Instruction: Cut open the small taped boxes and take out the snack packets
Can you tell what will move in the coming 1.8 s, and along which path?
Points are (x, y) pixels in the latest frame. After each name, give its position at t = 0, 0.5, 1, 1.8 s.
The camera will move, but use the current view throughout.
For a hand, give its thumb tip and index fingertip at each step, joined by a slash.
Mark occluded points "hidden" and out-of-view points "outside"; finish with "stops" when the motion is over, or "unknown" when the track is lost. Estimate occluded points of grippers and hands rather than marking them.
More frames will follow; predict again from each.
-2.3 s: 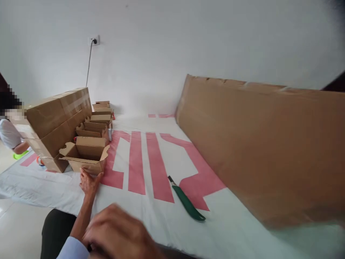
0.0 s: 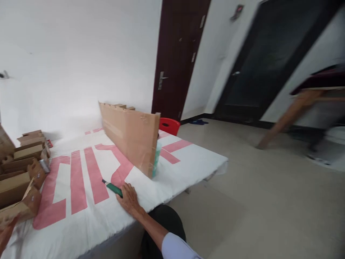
green utility knife: (113, 189) (112, 191) (91, 223) (74, 227)
right hand: (119, 195)/(120, 192) (117, 197)/(116, 195) (102, 219)/(98, 236) (85, 234)/(81, 237)

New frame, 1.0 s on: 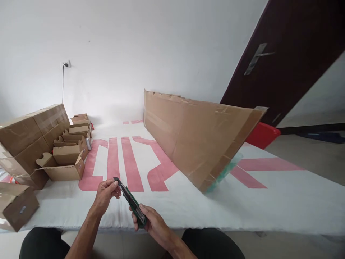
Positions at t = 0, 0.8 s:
green utility knife: (132, 202) (117, 198)
left hand: (118, 181)/(120, 189) (111, 177)/(110, 186)
right hand: (139, 203)/(131, 215) (123, 208)/(117, 208)

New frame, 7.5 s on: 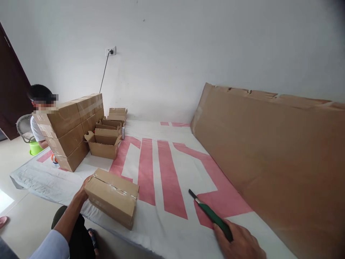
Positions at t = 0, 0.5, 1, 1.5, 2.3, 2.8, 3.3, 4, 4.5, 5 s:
green utility knife: (213, 216) (213, 217) (212, 215) (191, 195) (120, 191) (119, 191) (118, 188) (158, 194) (187, 197) (207, 216)
small taped cardboard box: (112, 197) (125, 202) (128, 203) (131, 206) (130, 208) (130, 208) (129, 206) (129, 203) stops
left hand: (99, 176)/(101, 181) (100, 184)/(102, 181) (103, 188)/(104, 184) (103, 194)/(106, 185) (105, 195)/(108, 185) (105, 194)/(108, 184) (103, 193)/(108, 183) (103, 191)/(106, 184) (103, 189)/(107, 183) (105, 188)/(105, 188)
right hand: (217, 223)/(218, 221) (219, 225)/(219, 220) (218, 223)/(216, 219) (200, 200)/(194, 205) (133, 186)/(134, 195) (131, 186)/(134, 195) (129, 182)/(138, 194) (158, 184)/(176, 197) (188, 188)/(206, 206) (214, 221)/(206, 209)

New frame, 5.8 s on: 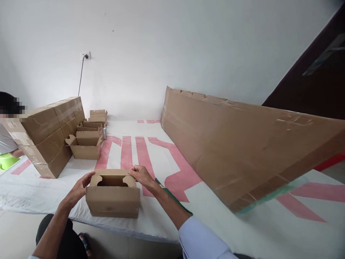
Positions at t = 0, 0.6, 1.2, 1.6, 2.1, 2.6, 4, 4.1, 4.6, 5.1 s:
small taped cardboard box: (113, 194) (114, 197) (113, 192) (108, 189) (106, 188) (107, 194) (105, 204) stops
yellow snack packet: hidden (108, 193) (108, 193) (108, 193) (100, 192) (101, 195) (96, 190) (96, 189) (89, 160) (94, 159)
left hand: (95, 187)/(97, 172) (97, 205)/(97, 172) (100, 200)/(102, 182) (86, 182)/(84, 179) (85, 185)/(86, 185) (88, 190)/(92, 187) (99, 186)/(100, 171) (99, 184)/(102, 171) (99, 169)/(99, 158) (94, 158)/(95, 154)
right hand: (128, 171)/(132, 175) (122, 176)/(126, 173) (132, 167)/(131, 172) (135, 176)/(132, 174) (120, 191)/(120, 188) unknown

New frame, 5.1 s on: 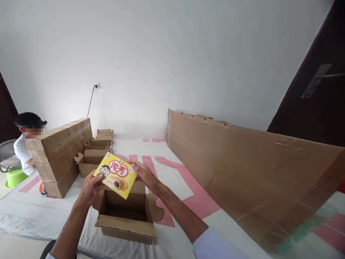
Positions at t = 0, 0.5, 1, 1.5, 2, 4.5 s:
yellow snack packet: (116, 175) (117, 160) (120, 162) (121, 166) (122, 167) (88, 174)
left hand: (106, 175)/(106, 172) (110, 169)/(110, 169) (114, 170)/(112, 169) (114, 175)/(114, 173) (114, 175)/(114, 173) unknown
right hand: (129, 166)/(124, 166) (127, 164)/(127, 159) (128, 165)/(127, 165) (131, 168)/(130, 170) (132, 169)/(130, 169) (160, 253)/(153, 237)

